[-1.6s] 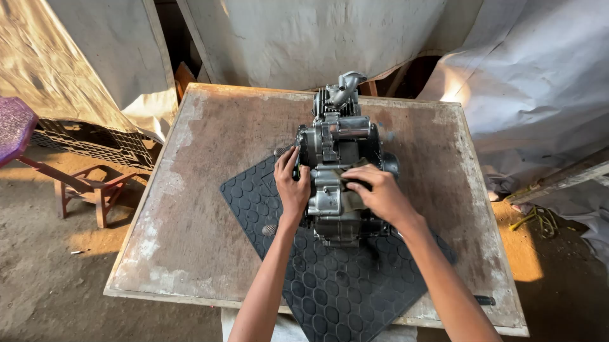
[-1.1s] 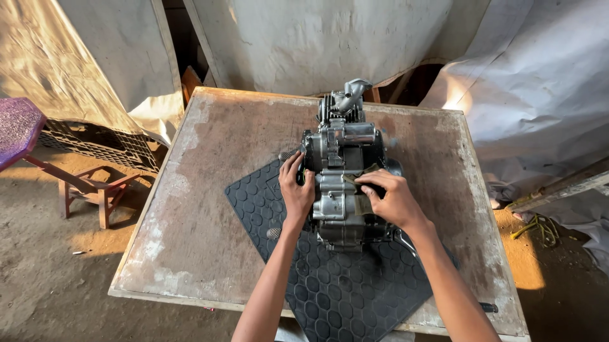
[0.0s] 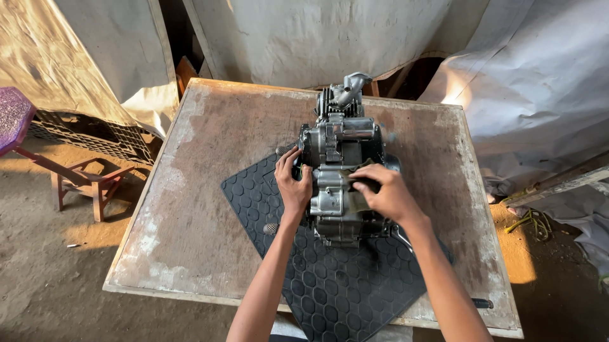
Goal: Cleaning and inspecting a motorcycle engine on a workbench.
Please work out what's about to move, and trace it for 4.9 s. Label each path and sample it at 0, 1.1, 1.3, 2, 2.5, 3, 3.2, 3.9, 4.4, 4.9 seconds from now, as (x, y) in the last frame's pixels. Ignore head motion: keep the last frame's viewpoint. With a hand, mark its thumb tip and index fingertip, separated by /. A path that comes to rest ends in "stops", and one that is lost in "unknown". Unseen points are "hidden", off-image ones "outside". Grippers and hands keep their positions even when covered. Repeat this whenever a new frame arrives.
folded olive-green cloth: (360, 188) (346, 187) (357, 189) (364, 191) (353, 189) (344, 182) (356, 189) (361, 193) (342, 190) (356, 192)
right hand: (355, 185)/(352, 179) (338, 185)/(334, 181) (350, 185)/(349, 180) (360, 183)/(357, 178) (346, 186)/(343, 179) (336, 188)/(328, 183) (351, 189)/(345, 179) (354, 189)/(352, 181) (333, 188)/(329, 182) (349, 186)/(347, 181)

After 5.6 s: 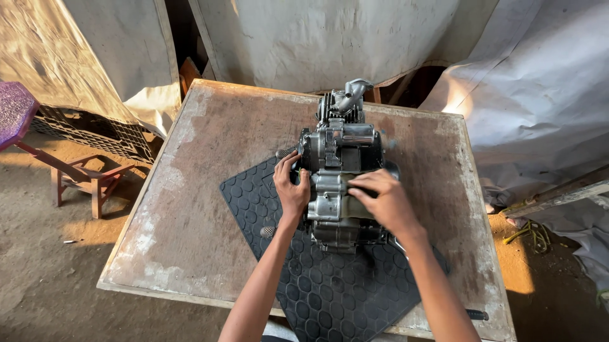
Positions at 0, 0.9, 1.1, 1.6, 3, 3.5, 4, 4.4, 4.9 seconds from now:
folded olive-green cloth: (359, 198) (338, 192) (353, 197) (340, 175) (341, 176) (355, 176) (367, 194) (349, 177) (368, 177)
right hand: (353, 192)/(351, 186) (330, 191)/(327, 186) (349, 187)/(345, 183) (325, 193)/(318, 184) (321, 202)/(319, 185) (333, 194)/(332, 186) (365, 178)/(357, 169) (332, 198)/(323, 181) (362, 192)/(349, 177)

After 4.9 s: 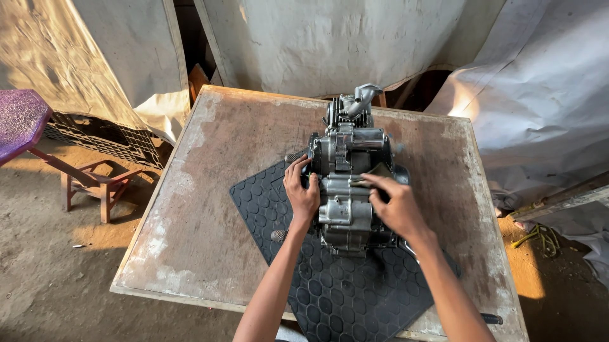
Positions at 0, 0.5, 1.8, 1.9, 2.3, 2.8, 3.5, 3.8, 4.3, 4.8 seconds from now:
folded olive-green cloth: (379, 181) (375, 181) (367, 181) (374, 179) (362, 183) (373, 179) (369, 181) (383, 183) (378, 181) (369, 189)
left hand: (314, 174)/(313, 159) (314, 174)/(313, 159) (314, 173)/(313, 159) (314, 174)/(314, 160) (314, 173)/(313, 160) (315, 173)/(315, 159) (315, 173)/(314, 158) (313, 170)/(311, 158) (368, 195)/(362, 164) (363, 202)/(349, 171)
right hand: (373, 195)/(360, 180) (366, 197)/(362, 186) (353, 203)/(351, 182) (361, 200)/(359, 182) (332, 218)/(327, 194) (354, 202)/(352, 190) (357, 196)/(353, 185) (381, 181)/(376, 176) (390, 174)/(383, 165) (386, 175)/(383, 162)

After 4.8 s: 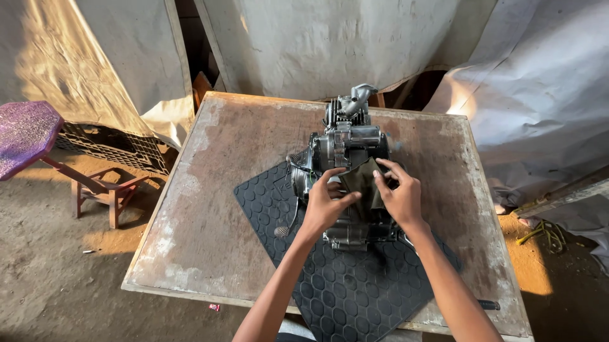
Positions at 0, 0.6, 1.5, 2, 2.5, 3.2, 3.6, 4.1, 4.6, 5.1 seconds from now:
folded olive-green cloth: (364, 185) (330, 180) (337, 183) (336, 199) (341, 179) (341, 181) (337, 209) stops
left hand: (359, 197)/(345, 169) (371, 196)/(356, 175) (382, 203)/(365, 170) (375, 222)/(360, 187) (388, 199)/(368, 163) (388, 199)/(371, 164) (380, 236)/(362, 200) (383, 244)/(366, 207) (381, 240)/(369, 203) (375, 233)/(367, 197)

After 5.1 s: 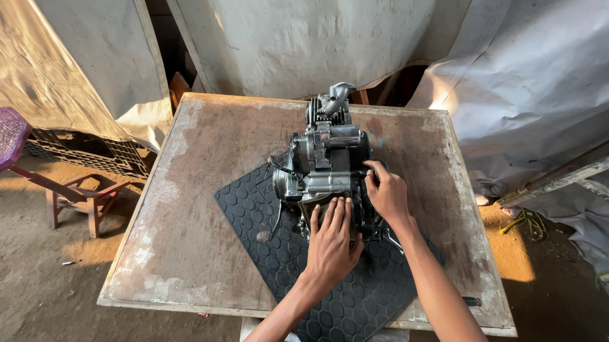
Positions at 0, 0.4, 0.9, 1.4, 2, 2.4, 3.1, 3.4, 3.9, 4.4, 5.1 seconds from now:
folded olive-green cloth: (323, 211) (321, 212) (328, 201) (328, 218) (329, 198) (327, 197) (328, 209) (332, 188) (330, 202) (322, 218) (318, 208)
left hand: (358, 234)/(348, 198) (362, 232)/(349, 196) (363, 215)/(337, 183) (362, 246)/(340, 210) (368, 219)/(342, 182) (367, 214)/(343, 179) (365, 223)/(345, 190) (366, 197)/(343, 168) (363, 212)/(344, 181) (352, 234)/(332, 202) (348, 221)/(330, 190)

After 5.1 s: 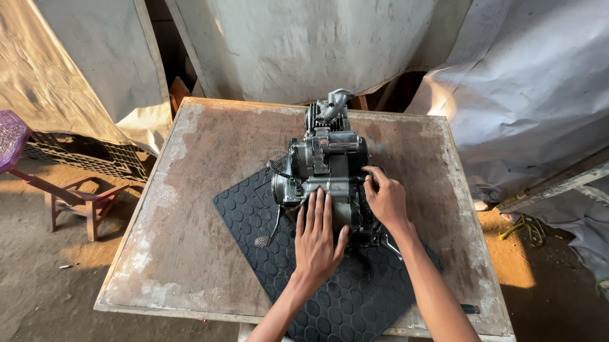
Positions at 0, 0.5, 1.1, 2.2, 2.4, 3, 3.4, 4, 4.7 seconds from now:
folded olive-green cloth: (317, 213) (318, 192) (313, 208) (326, 191) (331, 222) (338, 211) (344, 211) (334, 220) (333, 220)
left hand: (347, 226)/(329, 195) (354, 197)/(336, 168) (345, 223)/(328, 190) (360, 200)/(340, 170) (364, 241)/(348, 208) (351, 215)/(346, 189) (365, 222)/(349, 189) (354, 233)/(334, 200) (355, 233)/(335, 201)

